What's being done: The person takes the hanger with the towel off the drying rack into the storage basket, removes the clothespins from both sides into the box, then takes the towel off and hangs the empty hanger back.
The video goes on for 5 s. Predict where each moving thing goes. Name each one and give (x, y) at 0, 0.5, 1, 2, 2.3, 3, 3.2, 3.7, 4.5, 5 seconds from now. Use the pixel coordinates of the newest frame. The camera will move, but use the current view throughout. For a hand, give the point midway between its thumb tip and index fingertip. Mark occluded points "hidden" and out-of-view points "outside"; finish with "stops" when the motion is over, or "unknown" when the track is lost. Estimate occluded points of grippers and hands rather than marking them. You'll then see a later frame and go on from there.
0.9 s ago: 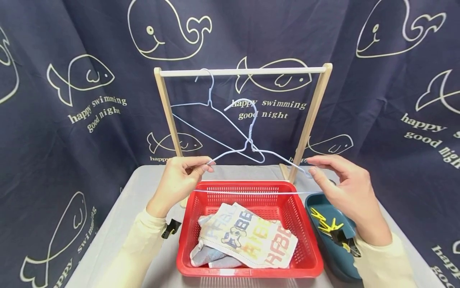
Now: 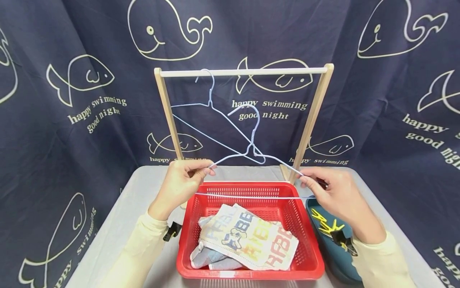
light blue wire hanger: (252, 151) (253, 153) (254, 152) (295, 133) (305, 125) (328, 116) (327, 115) (326, 114) (330, 100) (309, 98)
left hand: (216, 169) (218, 170) (218, 171) (170, 137) (169, 137) (175, 136) (178, 136) (182, 139) stops
right hand: (304, 179) (306, 180) (309, 178) (353, 169) (365, 163) (384, 158) (383, 157) (381, 156) (386, 144) (362, 134)

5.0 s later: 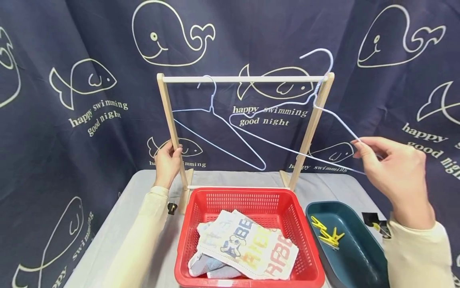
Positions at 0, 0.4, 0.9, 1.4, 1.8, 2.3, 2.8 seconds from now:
light blue wire hanger: (310, 105) (288, 105) (277, 112) (270, 118) stops
right hand: (362, 141) (340, 134) (326, 137) (318, 144) (316, 146) (321, 144) (328, 142)

